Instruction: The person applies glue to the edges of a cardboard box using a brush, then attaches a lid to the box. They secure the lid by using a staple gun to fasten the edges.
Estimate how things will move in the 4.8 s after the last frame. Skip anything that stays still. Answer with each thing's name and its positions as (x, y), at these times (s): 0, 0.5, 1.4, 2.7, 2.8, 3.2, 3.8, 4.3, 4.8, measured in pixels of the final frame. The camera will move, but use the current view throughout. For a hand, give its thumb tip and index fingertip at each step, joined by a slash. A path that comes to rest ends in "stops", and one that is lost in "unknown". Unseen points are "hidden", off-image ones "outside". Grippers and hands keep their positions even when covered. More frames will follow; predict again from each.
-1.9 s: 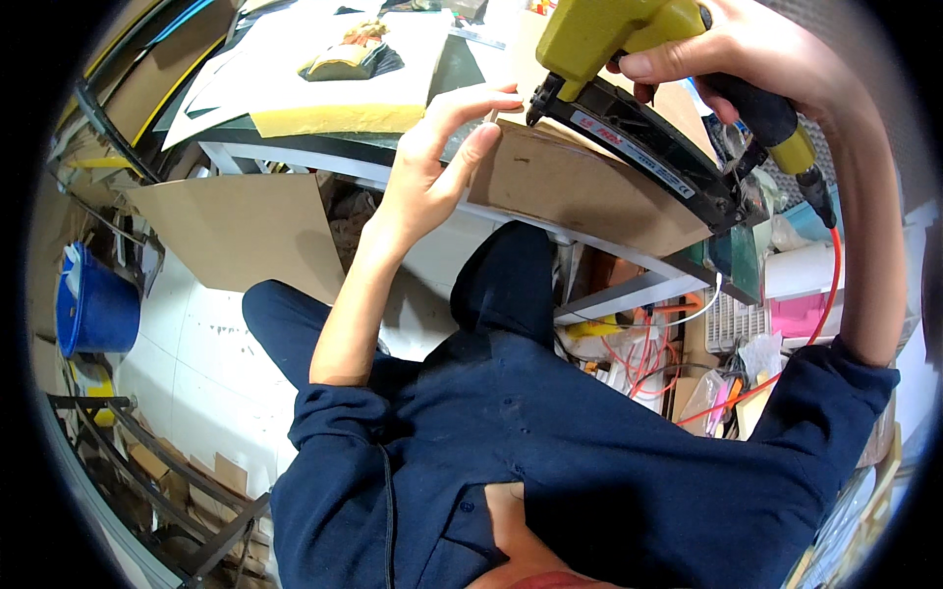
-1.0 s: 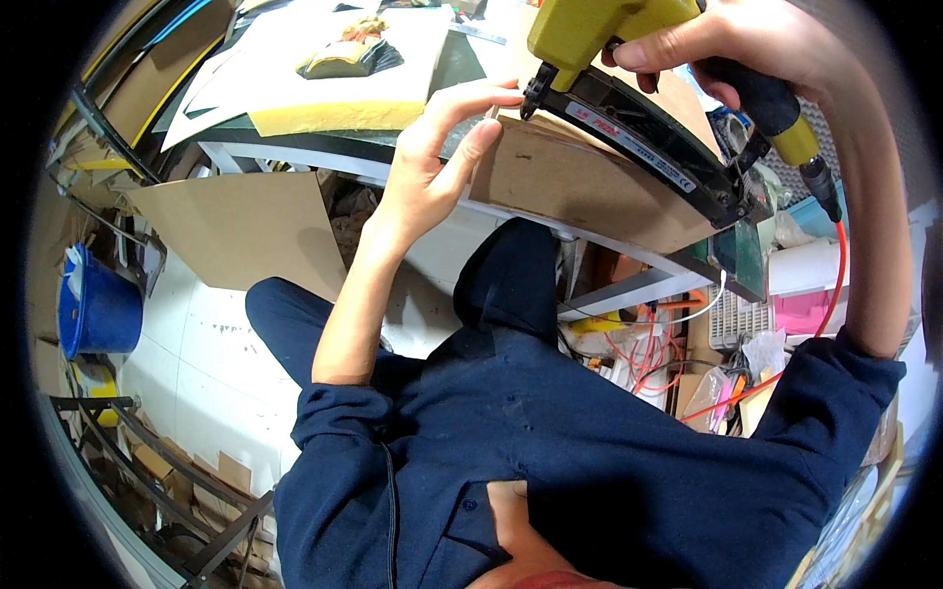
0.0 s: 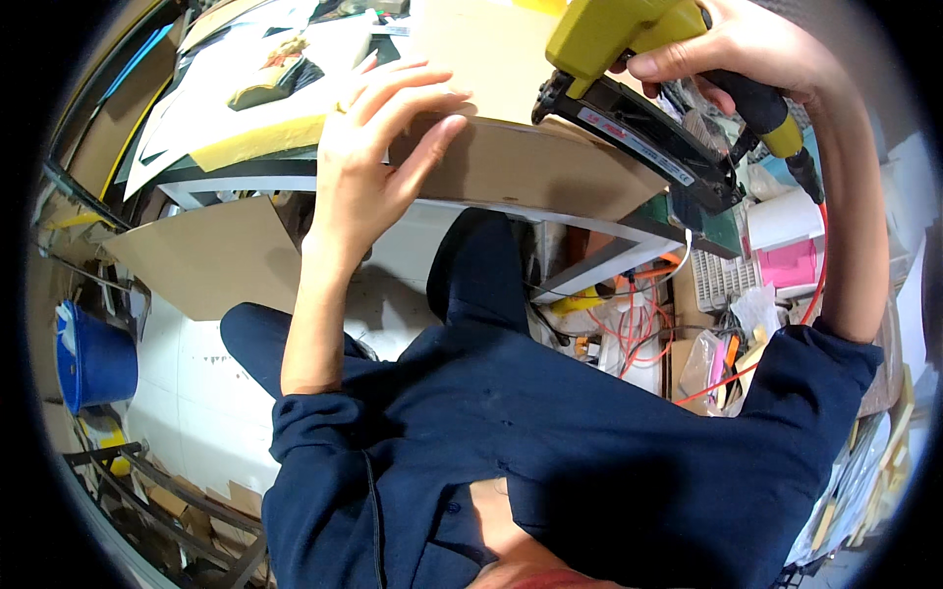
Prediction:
yellow pneumatic staple gun: (651, 77) (647, 82) (690, 102) (690, 107) (710, 119) (726, 132) (748, 154) stops
brown cardboard box with lid: (523, 110) (536, 117) (543, 116) (542, 115) (561, 117) (564, 117) (566, 121) (564, 123) (559, 124)
left hand: (454, 127)/(457, 100) (475, 128)/(494, 109) (469, 127)/(489, 108) (457, 130)/(476, 113) (476, 125)/(498, 110) (460, 127)/(481, 106) (458, 125)/(478, 106) stops
right hand: (644, 75)/(660, 85) (621, 79)/(673, 83) (690, 107)/(687, 92) (678, 101)/(677, 82) (726, 129)/(704, 101) (731, 139)/(724, 129) (759, 161)/(743, 133) (763, 165)/(745, 138) (758, 155)/(740, 133)

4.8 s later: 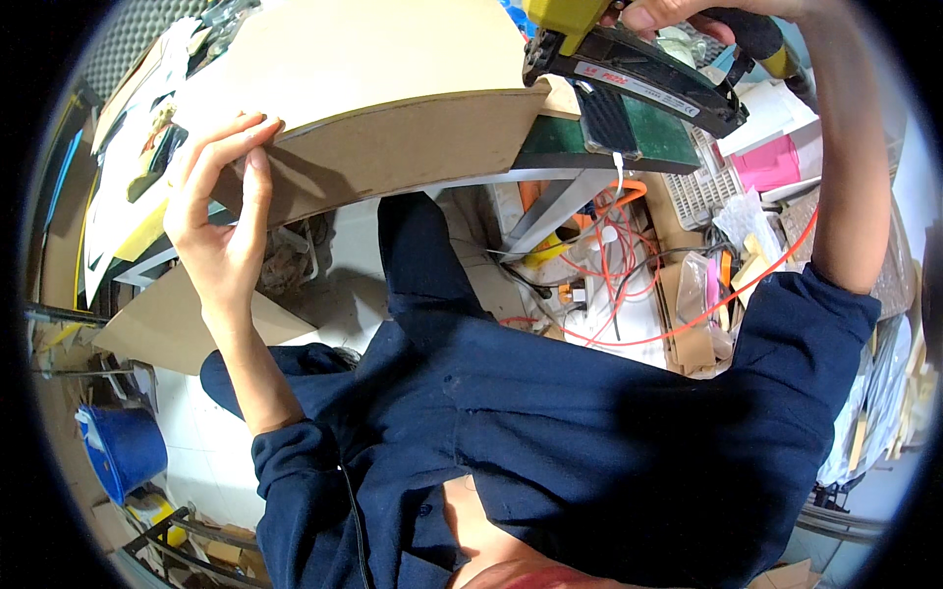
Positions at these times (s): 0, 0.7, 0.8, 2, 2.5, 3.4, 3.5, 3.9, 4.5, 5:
yellow pneumatic staple gun: (637, 35) (715, 110) (694, 130) (669, 131) (675, 137) stops
brown cardboard box with lid: (376, 93) (367, 76) (370, 75) (352, 84) (353, 86) (348, 103) (354, 116) (349, 120) (342, 94) (343, 100)
slim silver pen-like tool: hidden hidden hidden hidden hidden hidden hidden (534, 133) (567, 122) (554, 89)
left hand: (260, 154)/(270, 126) (452, 129)/(432, 78) (541, 106)/(510, 63) (190, 209)/(196, 211) (192, 226)/(213, 222) (374, 294)/(233, 190) (378, 334)/(228, 204) (204, 226)/(197, 176) (374, 236)/(244, 168) (346, 216)/(287, 161)
right hand: (645, 28)/(625, 12) (705, 123)/(718, 106) (700, 143)/(707, 116) (691, 155)/(708, 109) (574, 144)/(547, 90) (594, 77)/(539, 46) (597, 128)/(558, 88) (579, 183)/(578, 138) (577, 146)/(593, 153) (548, 87)/(560, 58)

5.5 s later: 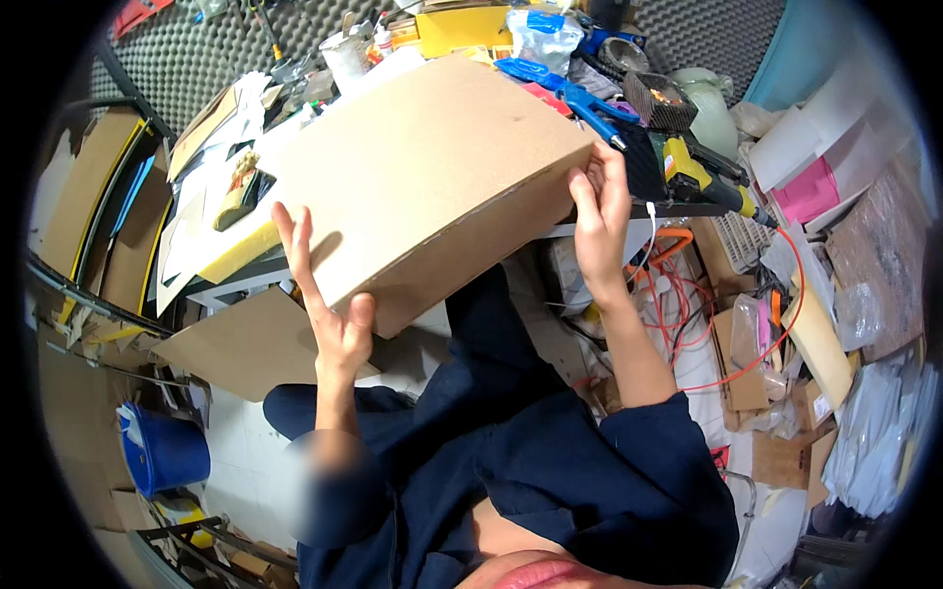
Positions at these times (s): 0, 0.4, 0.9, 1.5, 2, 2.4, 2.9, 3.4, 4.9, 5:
brown cardboard box with lid: (427, 191) (412, 160) (413, 160) (410, 161) (412, 165) (416, 162) (400, 167) (412, 158) (399, 166) (399, 167)
left hand: (380, 302)/(305, 212) (296, 229)/(286, 209) (285, 228)/(281, 218) (530, 175)/(486, 137) (366, 203)/(326, 190) (253, 234)/(265, 224) (307, 228)/(298, 214) (291, 229)/(287, 226) (303, 230)/(289, 207) (302, 230)/(286, 205)
right hand: (576, 169)/(581, 145) (555, 169)/(567, 145) (576, 155)/(566, 161) (561, 129)/(563, 127) (564, 130)/(555, 118) (571, 133)/(562, 120) (586, 134)/(586, 147) (586, 151)/(569, 153) (585, 136)/(584, 149) (585, 136)/(585, 149)

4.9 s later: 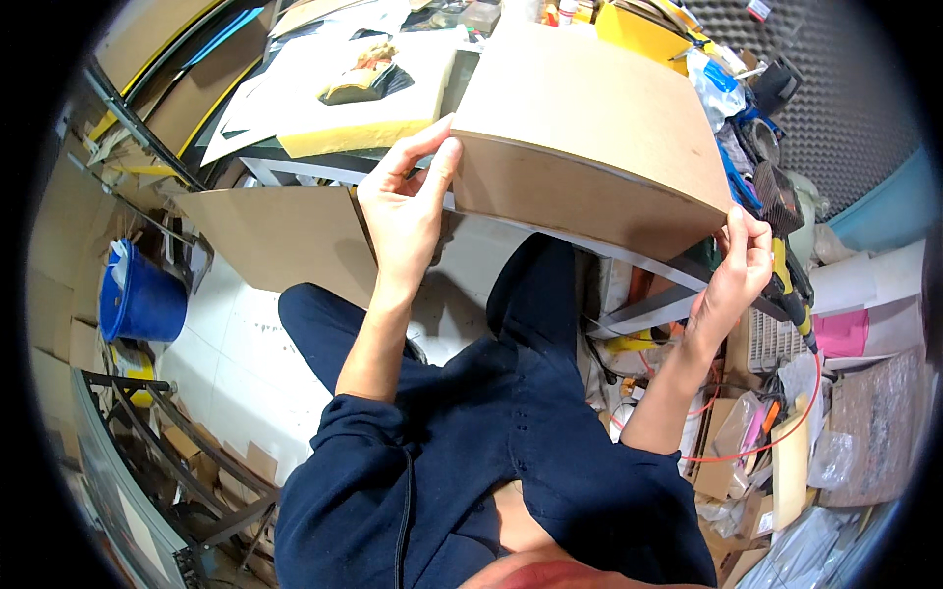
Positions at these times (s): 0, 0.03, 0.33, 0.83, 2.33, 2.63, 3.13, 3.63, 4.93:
yellow pneumatic staple gun: (782, 280) (782, 280) (782, 280) (782, 280) (583, 68) (585, 67) (573, 70) (658, 103) (700, 136)
brown cardboard box with lid: (589, 144) (589, 145) (588, 141) (573, 140) (559, 146) (559, 145) (557, 144) (568, 138) (574, 150)
left hand: (453, 150)/(446, 117) (453, 149)/(445, 114) (460, 145)/(476, 113) (463, 143)/(479, 117) (467, 144)/(482, 116) (469, 143)/(483, 115) (465, 144)/(479, 115) stops
right hand: (738, 209)/(733, 219) (739, 209)/(733, 219) (749, 217)/(742, 217) (794, 322)/(801, 279) (544, 68)/(616, 67) (558, 66)/(602, 57) (550, 64)/(608, 66) (641, 92)/(682, 98) (685, 120)/(731, 130)

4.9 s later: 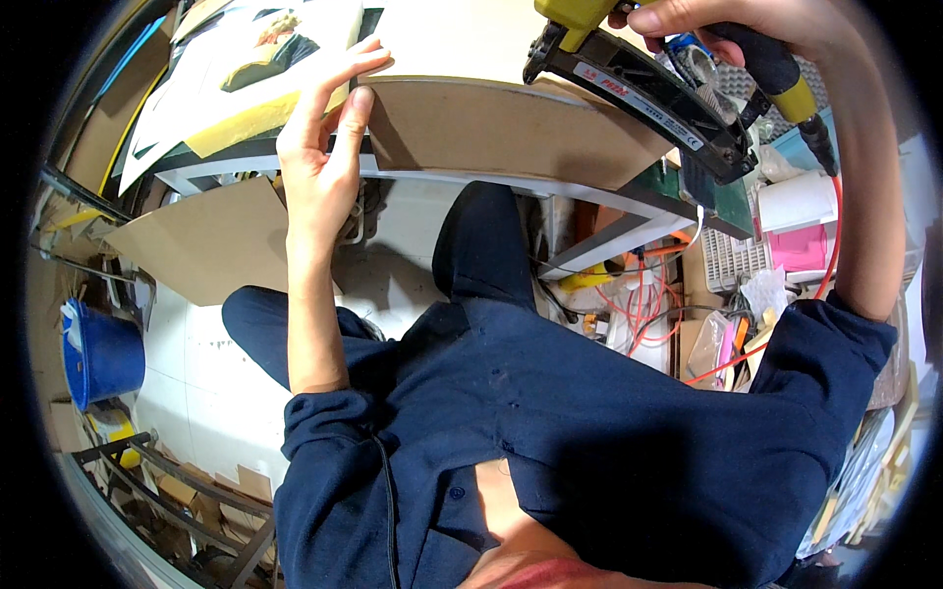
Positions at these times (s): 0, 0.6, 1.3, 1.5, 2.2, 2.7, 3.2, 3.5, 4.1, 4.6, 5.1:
yellow pneumatic staple gun: (648, 47) (687, 55) (726, 88) (717, 86) (720, 94) (754, 114) (785, 147) (780, 147) (783, 150) (795, 146) (757, 213)
brown cardboard box with lid: (501, 81) (520, 83) (520, 83) (511, 85) (509, 88) (508, 87) (529, 86) (524, 88) (529, 89) (521, 87) (532, 77)
left hand: (368, 92)/(382, 58) (367, 91)/(380, 57) (360, 92)/(373, 57) (357, 95)/(367, 59) (354, 95)/(365, 58) (348, 96)/(357, 59) (350, 93)/(357, 52) (345, 94)/(353, 54) (349, 95)/(353, 54) (347, 94)/(352, 55) (330, 96)/(335, 41)
right hand: (631, 30)/(681, 43) (633, 32)/(670, 35) (698, 69)/(696, 56) (695, 71)/(696, 54) (696, 62)/(694, 46) (739, 99)/(733, 83) (766, 122)/(758, 105) (765, 121)/(757, 101) (764, 119)/(764, 107) (803, 144)/(806, 139) (754, 228)/(757, 199)

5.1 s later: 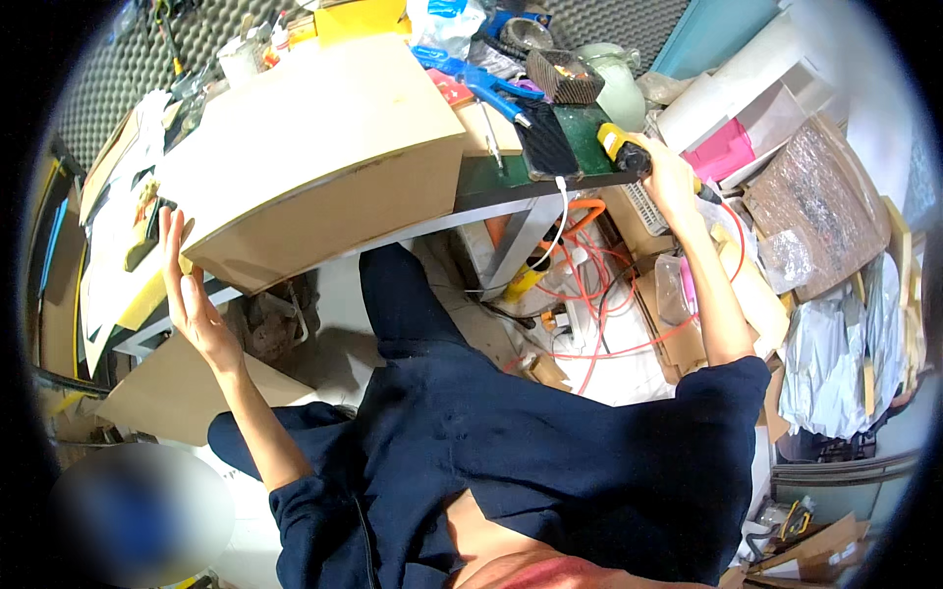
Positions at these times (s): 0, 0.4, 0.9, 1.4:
yellow pneumatic staple gun: (631, 152) (607, 146) (624, 156) (624, 156)
brown cardboard box with lid: (324, 159) (312, 162) (297, 165) (327, 207)
left hand: (177, 273)/(170, 217) (183, 229)/(201, 215) (171, 225)/(178, 206) (162, 234)/(176, 201)
right hand: (643, 166)/(632, 136) (623, 174)/(613, 134) (555, 124)/(548, 95) (450, 341)/(457, 245)

